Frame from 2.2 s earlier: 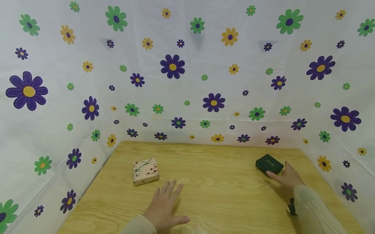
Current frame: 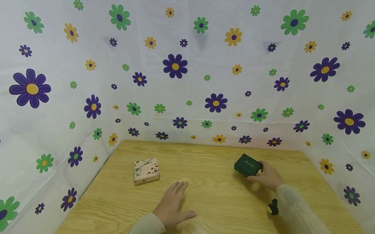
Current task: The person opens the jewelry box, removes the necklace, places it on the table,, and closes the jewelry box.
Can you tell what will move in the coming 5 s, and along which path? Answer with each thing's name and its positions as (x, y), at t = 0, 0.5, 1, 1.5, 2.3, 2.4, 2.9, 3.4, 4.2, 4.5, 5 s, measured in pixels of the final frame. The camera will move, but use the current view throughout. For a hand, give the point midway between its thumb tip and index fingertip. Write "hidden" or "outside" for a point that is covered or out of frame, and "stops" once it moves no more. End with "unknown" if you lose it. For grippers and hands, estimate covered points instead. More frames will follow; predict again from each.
green jewelry box lid with gold lettering: (248, 166) (232, 171) (218, 184) (211, 194) (210, 196) stops
right hand: (243, 166) (228, 171) (215, 182) (209, 189) (208, 191) stops

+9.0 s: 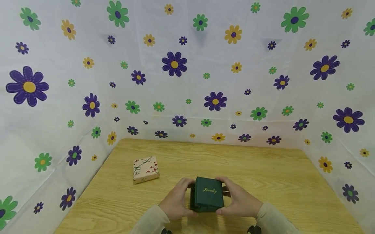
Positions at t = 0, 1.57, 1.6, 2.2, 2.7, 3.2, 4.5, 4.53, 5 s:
green jewelry box lid with gold lettering: (209, 192) (259, 171) (261, 171) (284, 179) (290, 186) stops
right hand: (207, 188) (253, 170) (255, 170) (277, 177) (282, 184) (282, 187) (241, 176) (240, 176) (223, 180)

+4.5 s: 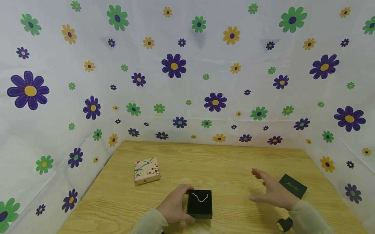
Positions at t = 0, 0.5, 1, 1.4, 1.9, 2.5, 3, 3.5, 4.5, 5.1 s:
right hand: (241, 177) (224, 180) (209, 190) (204, 196) (203, 198) (203, 202) (201, 196) stops

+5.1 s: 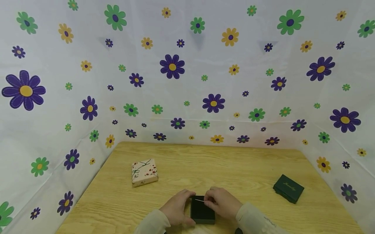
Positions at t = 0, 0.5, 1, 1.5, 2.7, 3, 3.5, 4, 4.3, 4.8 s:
black square foam insert: (202, 208) (202, 208) (202, 208) (204, 208) (205, 201) (206, 198) (207, 195) (206, 193) (206, 192) (205, 190)
thin silver necklace: (201, 201) (201, 202) (201, 204) (204, 207) (205, 201) (207, 198) (208, 195) (208, 192) (208, 192) (205, 189)
left hand: (191, 201) (191, 201) (192, 201) (192, 202) (191, 203) (191, 200) (192, 186) (194, 183) stops
right hand: (198, 198) (197, 200) (197, 203) (199, 193) (202, 188) (203, 185) (204, 182) (203, 179) (202, 175) (197, 186)

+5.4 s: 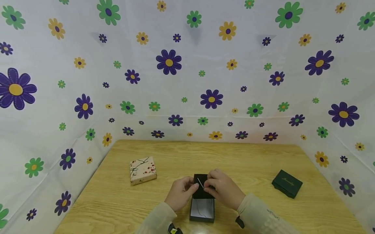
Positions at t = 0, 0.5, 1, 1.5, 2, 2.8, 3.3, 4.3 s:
black square foam insert: (203, 187) (205, 190) (206, 193) (208, 195) (209, 198) (211, 197) (208, 194) (203, 193)
thin silver necklace: (202, 185) (204, 183) (205, 181) (206, 179) (206, 181) (218, 186) (216, 182) (220, 177)
left hand: (192, 180) (193, 181) (195, 183) (197, 185) (198, 187) (200, 186) (196, 183) (191, 183)
right hand: (198, 185) (200, 175) (200, 176) (199, 172) (197, 171) (202, 169) (206, 167) (215, 163)

